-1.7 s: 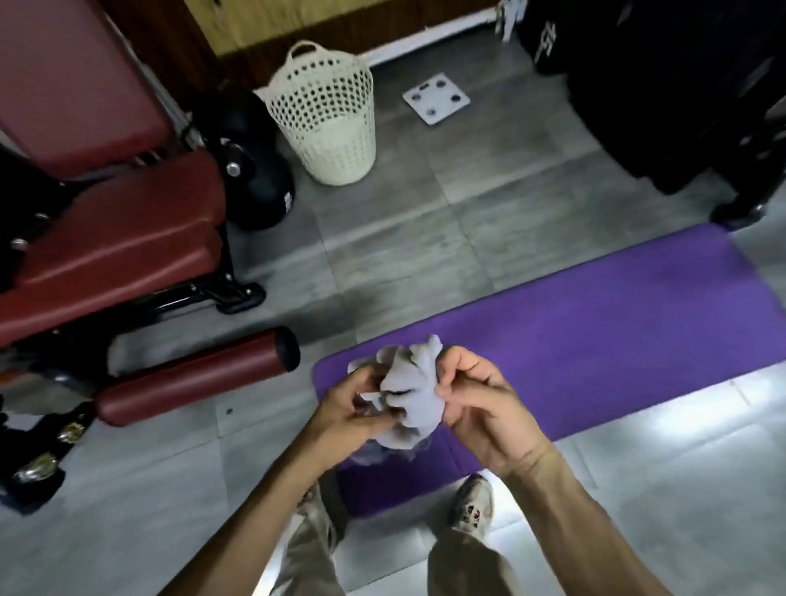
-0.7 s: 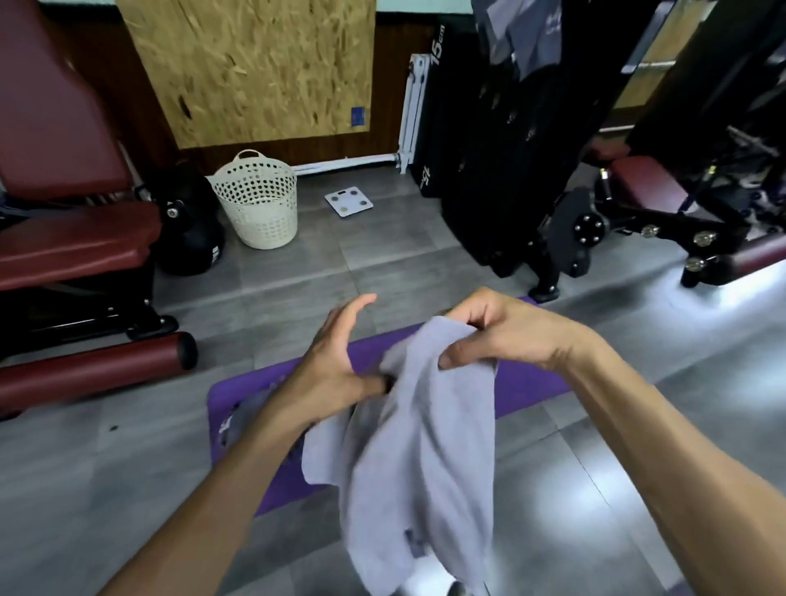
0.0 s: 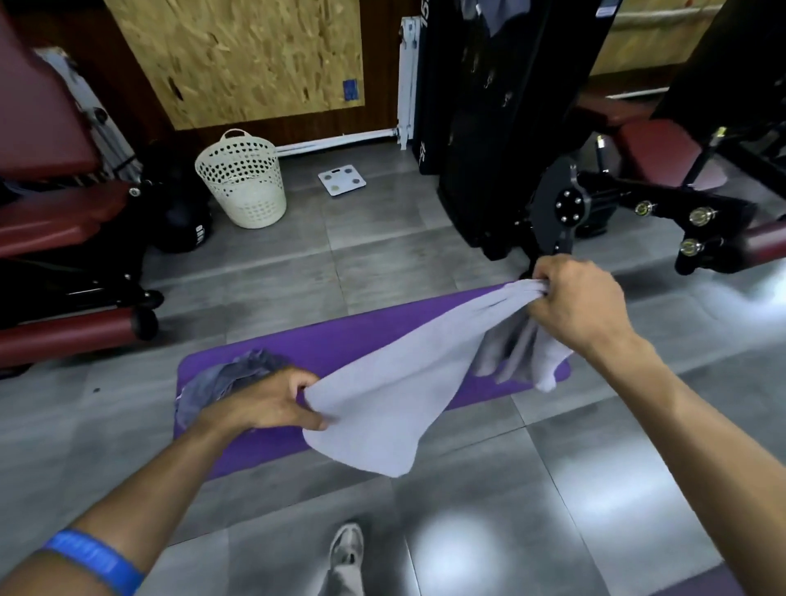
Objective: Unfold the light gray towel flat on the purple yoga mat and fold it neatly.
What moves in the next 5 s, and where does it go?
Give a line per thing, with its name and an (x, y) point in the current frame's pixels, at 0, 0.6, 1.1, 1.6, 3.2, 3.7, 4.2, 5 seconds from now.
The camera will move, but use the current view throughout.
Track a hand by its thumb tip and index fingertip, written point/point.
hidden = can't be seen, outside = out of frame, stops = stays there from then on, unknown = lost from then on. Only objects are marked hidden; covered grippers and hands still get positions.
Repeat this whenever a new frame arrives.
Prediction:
light gray towel: (430, 362) (436, 282) (451, 215) (475, 226) (405, 304) (410, 326) (417, 350) (414, 350)
left hand: (333, 422)/(316, 414) (404, 312)/(400, 315) (413, 214)/(403, 227) (372, 205)/(376, 209) (356, 343)/(356, 345) unknown
right hand: (537, 293)/(542, 292) (475, 227)/(456, 206) (494, 168)/(478, 155) (552, 211)/(547, 211) (466, 314)/(467, 314) unknown

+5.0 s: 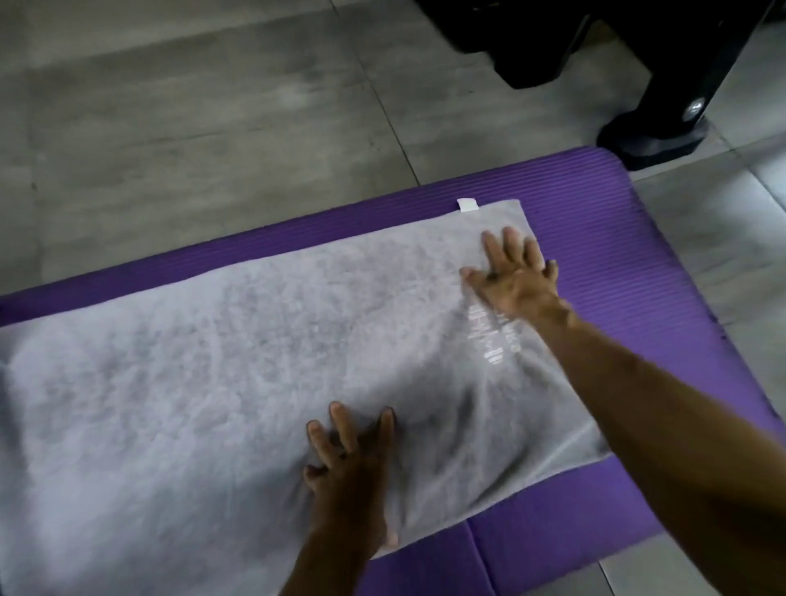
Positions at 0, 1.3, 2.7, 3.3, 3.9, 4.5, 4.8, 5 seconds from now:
light gray towel: (264, 399) (219, 414) (183, 465) (179, 475) (227, 419) (241, 433) stops
left hand: (398, 515)/(386, 406) outside outside outside outside/(123, 558) outside/(429, 555) (399, 592)/(411, 561) (392, 583)/(407, 562)
right hand: (469, 269)/(488, 237) (248, 523)/(255, 505) outside outside (292, 514)/(281, 465) (599, 441)/(605, 421) (613, 430)/(625, 426) (607, 424)/(612, 432)

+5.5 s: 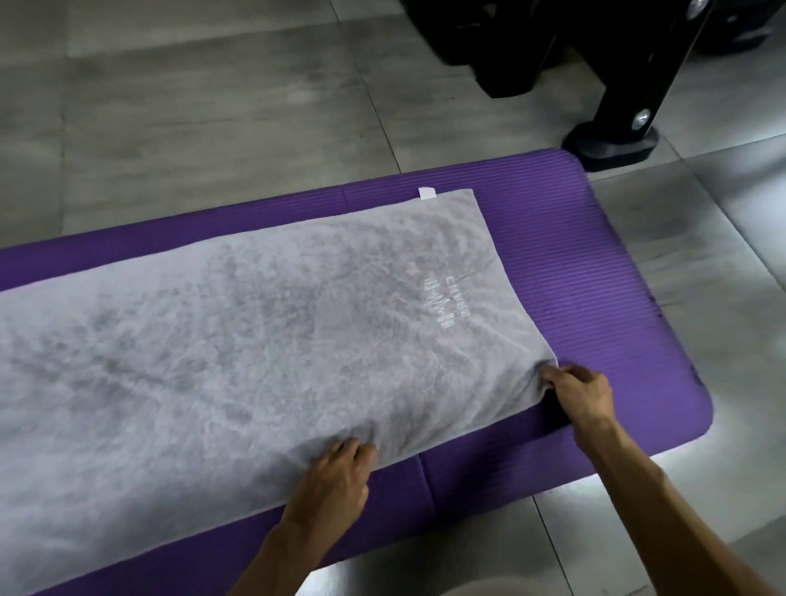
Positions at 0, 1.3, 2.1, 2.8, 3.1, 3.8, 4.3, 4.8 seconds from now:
light gray towel: (233, 369) (238, 363) (225, 379) (262, 354) (250, 363) (304, 345) (325, 338) (315, 368)
left hand: (355, 514)/(371, 474) (385, 540)/(399, 428) (418, 538)/(439, 503) outside outside (164, 503)/(159, 456) (247, 557)/(237, 506) (251, 534)/(264, 501)
right hand: (545, 372)/(548, 384) (450, 223)/(470, 200) (431, 414)/(433, 372) (178, 524)/(153, 489) (179, 525)/(152, 490) (140, 370)/(149, 341) (176, 361)/(136, 349) (209, 275)/(210, 250)

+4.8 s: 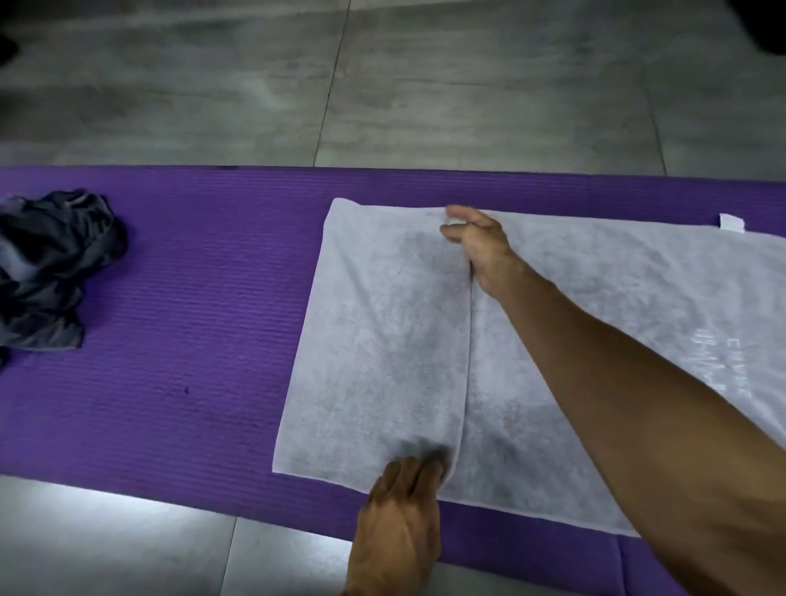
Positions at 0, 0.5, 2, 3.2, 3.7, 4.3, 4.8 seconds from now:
light gray towel: (510, 362) (544, 357) (470, 379) (433, 374) (469, 384) (477, 383) (480, 381)
left hand: (431, 505)/(447, 478) (564, 526)/(584, 502) (311, 450)/(294, 461) (476, 546)/(490, 535) outside/(643, 579) outside/(697, 582) (441, 286)/(428, 254)
right hand: (441, 235)/(446, 211) (527, 222)/(523, 203) (335, 246)/(350, 257) (465, 232)/(463, 213) (599, 258)/(595, 240) (641, 261)/(640, 248) (549, 314)/(562, 279)

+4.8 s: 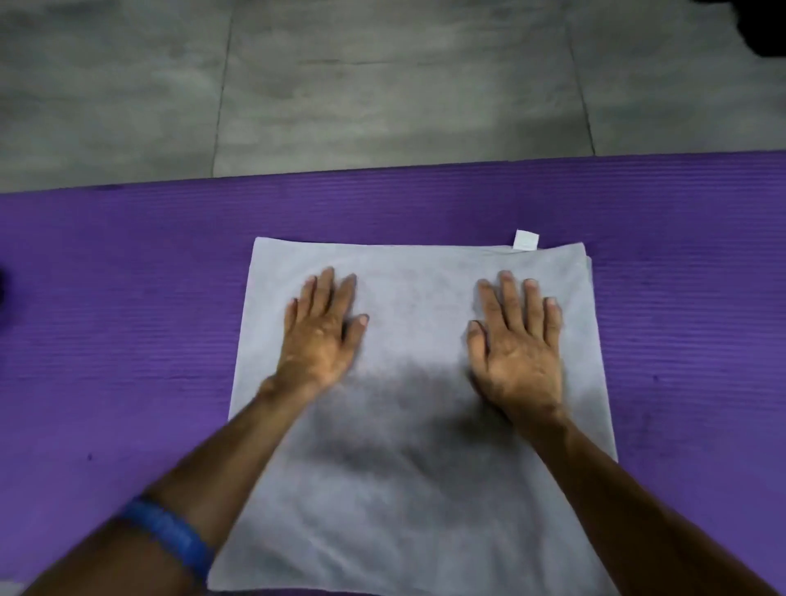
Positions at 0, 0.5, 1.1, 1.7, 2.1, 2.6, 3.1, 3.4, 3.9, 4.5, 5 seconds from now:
light gray towel: (420, 406) (420, 406) (420, 406) (411, 418) (418, 474) (416, 396) (421, 467) (422, 456) (422, 452) (421, 441) (421, 422)
left hand: (362, 310)/(346, 272) (321, 461)/(310, 414) (273, 546)/(257, 492) (251, 559)/(247, 543) outside (269, 527)/(286, 473) (251, 575)/(266, 567) (259, 479)/(270, 457) (245, 456)/(242, 453) (232, 400)/(234, 394) (245, 368)/(243, 357)
right hand: (479, 329)/(492, 288) (466, 326)/(491, 279) (483, 543)/(480, 482) (585, 587)/(591, 578) outside (572, 520)/(557, 474) outside/(585, 573) (594, 492)/(584, 453) (595, 454)/(604, 453) (614, 390)/(616, 388) (589, 342)/(594, 331)

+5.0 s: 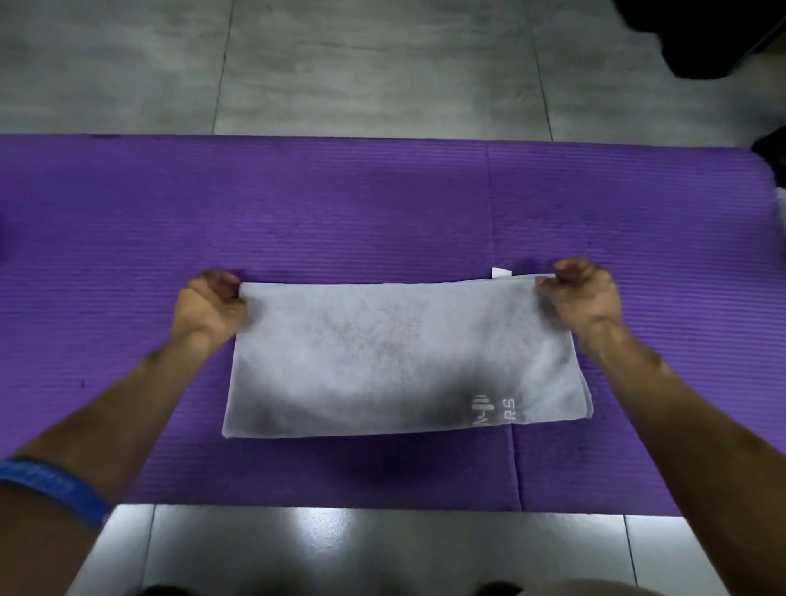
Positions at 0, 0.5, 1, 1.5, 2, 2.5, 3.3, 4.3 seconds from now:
light gray towel: (403, 354) (404, 357) (404, 357) (404, 357) (399, 356) (462, 342) (483, 348) (471, 385)
left hand: (247, 298)/(244, 289) (301, 358)/(283, 321) (303, 316)/(278, 282) (288, 410)/(260, 379) (265, 398)/(242, 376) (390, 383)/(381, 332) (431, 426)/(426, 383) (434, 389)/(415, 345)
right hand: (543, 279)/(547, 271) (498, 345)/(516, 309) (491, 314)/(514, 278) (491, 313)/(512, 277) (517, 397)/(524, 357) (409, 367)/(407, 329) (567, 342)/(555, 326) (496, 369)/(505, 327)

